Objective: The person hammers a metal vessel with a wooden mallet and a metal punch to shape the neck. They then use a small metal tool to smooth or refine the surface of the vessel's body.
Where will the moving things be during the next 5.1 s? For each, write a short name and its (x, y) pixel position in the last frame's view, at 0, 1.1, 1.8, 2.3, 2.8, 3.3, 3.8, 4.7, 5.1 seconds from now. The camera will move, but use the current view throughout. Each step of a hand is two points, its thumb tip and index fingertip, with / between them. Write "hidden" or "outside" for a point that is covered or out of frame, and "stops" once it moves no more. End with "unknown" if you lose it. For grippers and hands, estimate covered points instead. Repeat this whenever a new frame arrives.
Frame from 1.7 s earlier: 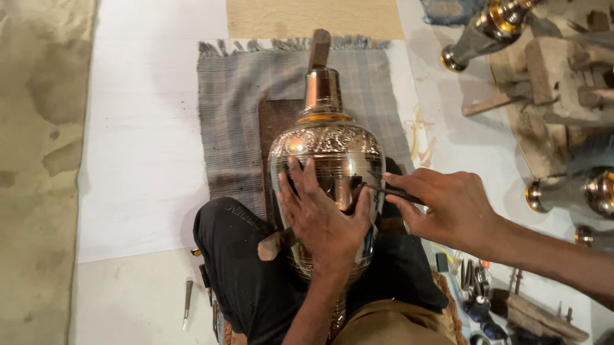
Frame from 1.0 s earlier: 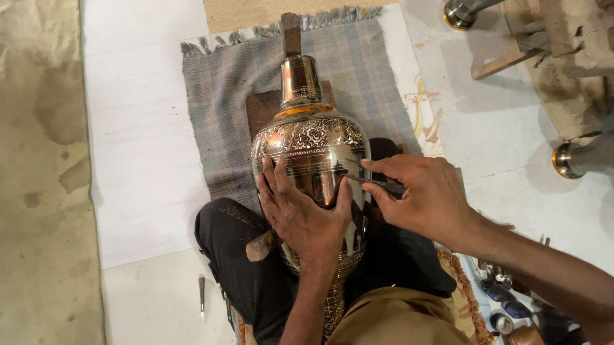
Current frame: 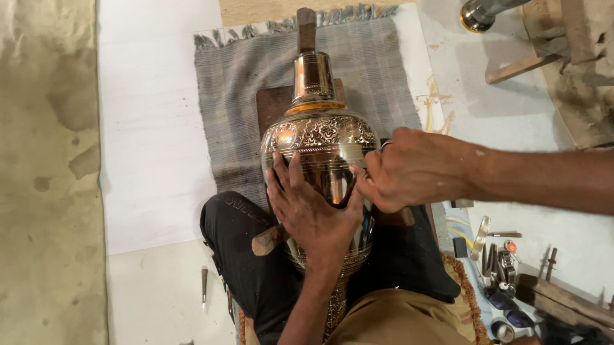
large engraved brass vase: (320, 172) (302, 167) (303, 165) (307, 154) (310, 170) (314, 171) (309, 164) (331, 169) (324, 168)
dark metal divider tool: (369, 165) (378, 170) (342, 179) (367, 176) (357, 145) hidden hidden (415, 169) (417, 180)
left hand: (357, 177)/(293, 153) (357, 183)/(284, 154) (353, 188)/(285, 150) (358, 190)/(286, 153) (355, 190)/(286, 156) (352, 187)/(277, 160) (260, 116)/(255, 118) (336, 176)/(304, 140) (347, 189)/(325, 178)
right hand: (380, 170)/(386, 159) (369, 181)/(381, 170) (366, 201)/(357, 189) (375, 195)/(401, 185) (390, 167)/(397, 159) (363, 146)/(349, 151) (348, 150)/(342, 157) (403, 165)/(394, 172) (407, 195)/(412, 159)

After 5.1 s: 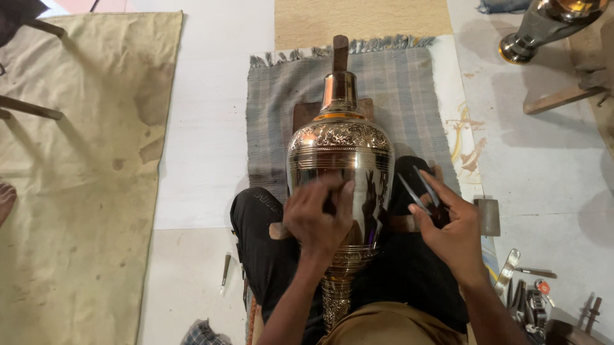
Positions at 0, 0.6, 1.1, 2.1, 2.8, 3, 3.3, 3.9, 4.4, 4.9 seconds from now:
large engraved brass vase: (341, 172) (336, 172) (331, 169) (332, 170) (335, 170) (336, 170) (337, 170) (332, 170) (324, 168) (318, 168)
dark metal divider tool: (424, 195) (385, 179) (354, 161) (360, 161) (382, 160) (382, 159) (383, 160) (368, 163) (358, 160) (376, 167)
left hand: (357, 193)/(340, 182) (362, 176)/(306, 147) (361, 174)/(305, 144) (363, 173)/(305, 145) (365, 174)/(308, 144) (365, 174)/(308, 145) (367, 175)/(310, 145) (365, 172)/(307, 145) (359, 177)/(304, 146) (356, 181)/(300, 149)
right hand: (413, 208)/(421, 176) (381, 190)/(380, 161) (378, 169)/(360, 161) (383, 163)/(370, 153) (386, 170)/(383, 152) (383, 170)/(381, 149) (384, 172)/(382, 152) (385, 170)/(393, 159) (380, 163)/(379, 147) (375, 179)/(384, 163)

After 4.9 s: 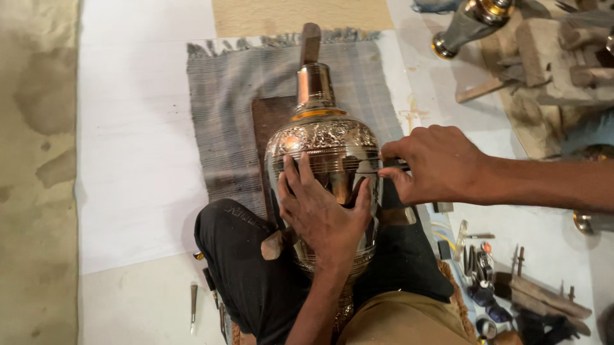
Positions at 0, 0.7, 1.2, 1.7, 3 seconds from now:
large engraved brass vase: (323, 174) (320, 174) (320, 161) (324, 167) (307, 178)
dark metal divider tool: (386, 166) (372, 175) (374, 171) (376, 168) hidden
left hand: (365, 183)/(302, 156) (373, 189)/(303, 155) (362, 186)/(306, 152) (370, 193)/(309, 155) (281, 132)/(265, 132)
right hand: (389, 179)/(390, 161) (381, 189)/(385, 175) (353, 202)/(359, 186) (394, 168)/(389, 161) (331, 163)/(331, 172)

